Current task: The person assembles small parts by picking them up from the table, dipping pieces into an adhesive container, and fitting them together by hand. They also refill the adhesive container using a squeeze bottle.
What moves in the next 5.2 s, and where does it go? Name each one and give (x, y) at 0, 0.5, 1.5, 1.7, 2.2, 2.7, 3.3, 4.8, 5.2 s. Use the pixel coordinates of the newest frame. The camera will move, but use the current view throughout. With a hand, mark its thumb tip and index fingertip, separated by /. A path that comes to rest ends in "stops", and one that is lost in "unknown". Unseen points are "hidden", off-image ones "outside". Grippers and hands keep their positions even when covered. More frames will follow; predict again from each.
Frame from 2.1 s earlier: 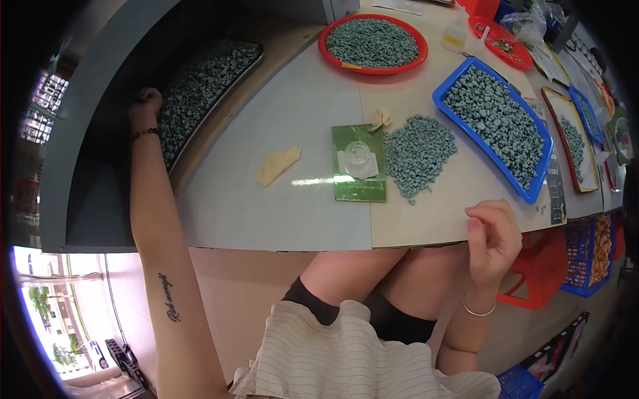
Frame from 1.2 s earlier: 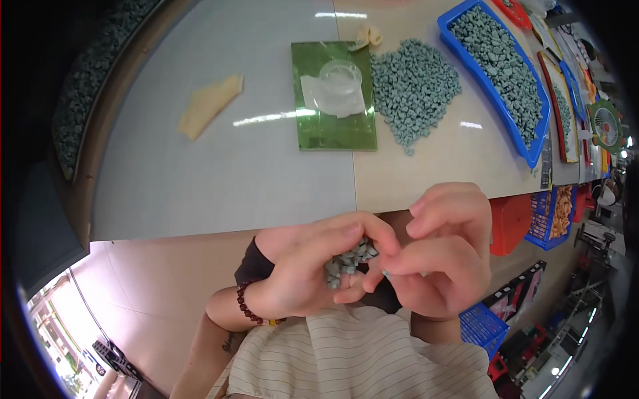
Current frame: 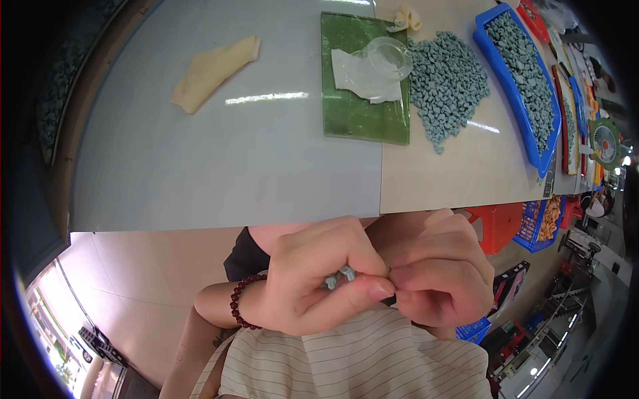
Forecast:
handful of small teal parts: (339, 276) (301, 262) (323, 267) (331, 280) (324, 288) (344, 276) (365, 259) (332, 270) (336, 272)
tiny teal piece: hidden hidden (440, 261) (447, 268) (398, 282) (407, 283) (418, 287) hidden hidden
small teal molded part: hidden hidden (353, 264) (367, 283) (390, 292) (400, 290) (420, 291) hidden hidden
left hand: (388, 290)/(378, 279) (326, 268)/(365, 272) (361, 283)/(366, 268) (374, 297)/(380, 278) (391, 313)/(378, 286) (403, 315)/(391, 283) (393, 272)/(399, 266) (362, 277)/(385, 289) (376, 279)/(387, 284)
right hand: (390, 271)/(402, 269) (447, 68)/(445, 57) (451, 250)/(437, 247) (453, 258)/(443, 253) (405, 284)/(415, 273) (404, 298)/(414, 280) (396, 299)/(424, 259) (458, 154)/(466, 151) (462, 163)/(470, 156)

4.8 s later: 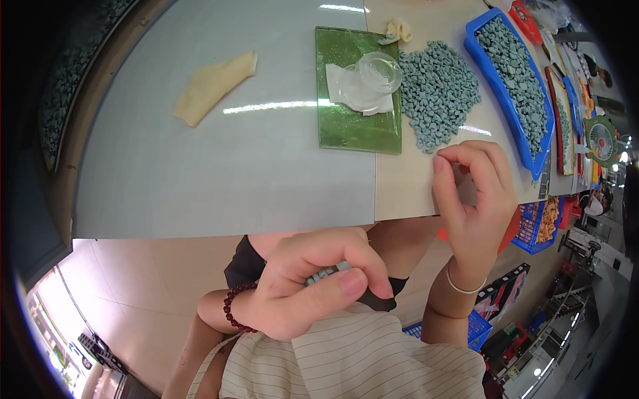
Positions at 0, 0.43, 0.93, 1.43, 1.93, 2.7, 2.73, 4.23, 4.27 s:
handful of small teal parts: (327, 273) (331, 275) (334, 280) (318, 289) (315, 288) (313, 278) (315, 278) (348, 272) (347, 272)
tiny teal piece: hidden hidden hidden hidden hidden (429, 269) (429, 272) (412, 286) (410, 287)
small teal molded part: hidden hidden hidden hidden (350, 290) (366, 284) (371, 285) (408, 290) (407, 291)
left hand: (356, 279)/(378, 290) (367, 281)/(380, 286) (385, 290)/(380, 282) (372, 296)/(366, 285) (342, 300)/(355, 280) (361, 301)/(350, 261) (365, 304)/(353, 263) (397, 300)/(402, 270) (395, 300)/(402, 271)
right hand: (448, 161)/(455, 157) (451, 169)/(459, 162) (394, 273)/(402, 279) (385, 283)/(394, 272) (422, 83)/(419, 73) (444, 259)/(432, 250) (442, 262)/(431, 252) (403, 288)/(424, 275) (399, 282)/(421, 271)

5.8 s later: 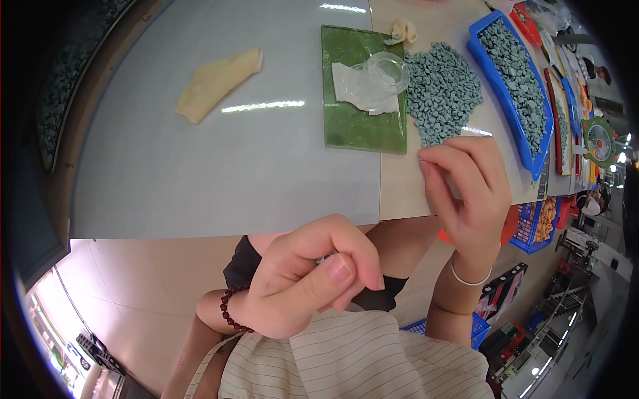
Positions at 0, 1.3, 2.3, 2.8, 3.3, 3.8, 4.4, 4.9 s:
handful of small teal parts: (323, 260) (325, 289) (311, 255) (284, 283) (292, 276) (311, 290) (341, 274) (330, 279)
tiny teal piece: hidden (389, 282) hidden hidden (406, 277) (392, 280) hidden hidden
small teal molded part: hidden hidden hidden (330, 290) (363, 277) (386, 286) (403, 289) hidden
left hand: (347, 262)/(366, 279) (376, 279)/(377, 274) (310, 259)/(341, 279) (339, 318)/(357, 305) (352, 288)/(356, 262) (380, 306)/(373, 282) (390, 298)/(387, 270) (334, 214)/(354, 241)
right hand: (435, 164)/(437, 153) (392, 276)/(398, 268) (440, 81)/(434, 69) (420, 80)/(412, 68) (400, 267)/(407, 259) (389, 270)/(400, 266) (397, 290)/(410, 267) (537, 113)/(545, 108)

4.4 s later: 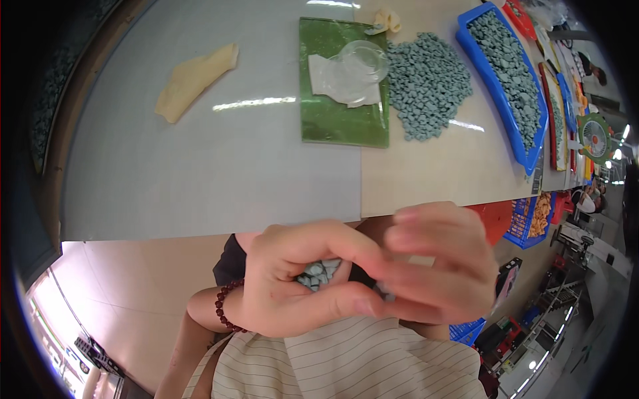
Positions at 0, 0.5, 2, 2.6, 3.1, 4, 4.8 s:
handful of small teal parts: (318, 274) (306, 280) (304, 290) hidden hidden (275, 310) (259, 295)
tiny teal piece: hidden hidden (360, 300) hidden hidden hidden (404, 261)
left hand: (371, 300)/(367, 271) (308, 212)/(331, 240) (353, 292)/(348, 290) (337, 292)/(323, 288) (214, 262)/(235, 259) (318, 317)/(340, 309) (330, 318)/(325, 290)
right hand: (379, 291)/(391, 268) (531, 105)/(539, 99) (360, 280)/(365, 284) (344, 278)/(358, 271) (336, 211)/(350, 204) (419, 85)/(421, 75) (411, 246)/(409, 236)

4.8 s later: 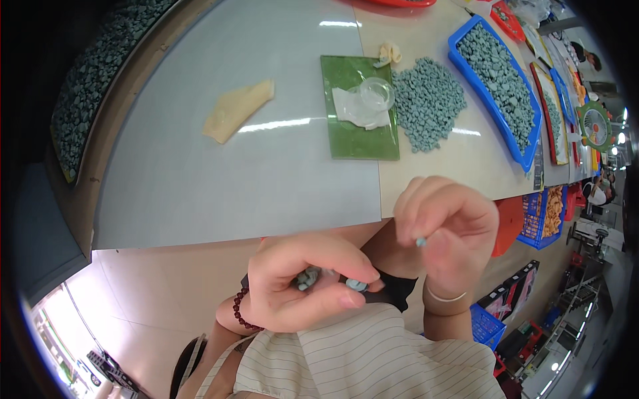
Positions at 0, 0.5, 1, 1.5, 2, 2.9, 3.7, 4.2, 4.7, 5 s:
handful of small teal parts: (307, 278) (335, 285) (338, 294) (341, 295) (360, 265) hidden hidden hidden hidden hidden
tiny teal piece: (420, 242) (432, 279) (408, 279) (405, 278) (423, 279) hidden hidden hidden hidden hidden
small teal molded part: (355, 285) (380, 287) (401, 288) (405, 286) (421, 281) hidden hidden hidden hidden hidden
left hand: (365, 295)/(361, 270) (395, 307)/(389, 273) (398, 299)/(388, 283) (401, 297)/(395, 282) (403, 283)/(397, 268) (410, 316)/(413, 311) (500, 360)/(490, 357) (479, 393)/(479, 385) (495, 317)/(487, 313) (385, 374)/(378, 364)
right hand: (425, 229)/(423, 224) (423, 275)/(428, 265) (413, 278)/(420, 271) (410, 278)/(427, 271) (407, 281)/(427, 248) (411, 258)/(423, 260) (398, 267)/(404, 265) (392, 283)/(395, 279) (400, 272)/(400, 269) (444, 262)/(443, 260)

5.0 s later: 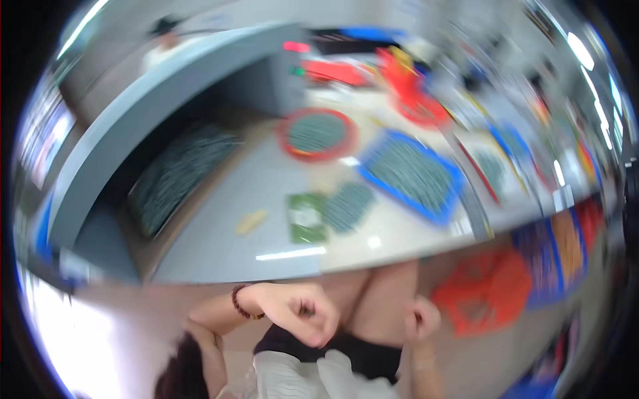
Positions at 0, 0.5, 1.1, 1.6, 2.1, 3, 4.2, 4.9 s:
handful of small teal parts: hidden hidden hidden hidden hidden hidden (312, 283) (297, 279)
left hand: (321, 343)/(320, 342) (273, 310)/(288, 313) (235, 310)/(246, 320) (265, 288)/(273, 304) (330, 304)/(321, 313) (351, 326)/(345, 336) (310, 255)/(315, 262) (310, 272)/(317, 284)
right hand: (409, 310)/(409, 309) (414, 255)/(412, 255) (408, 189)/(406, 196) (404, 189)/(406, 203) (393, 215)/(391, 217) outside (388, 228)/(386, 222) (347, 252)/(354, 247)

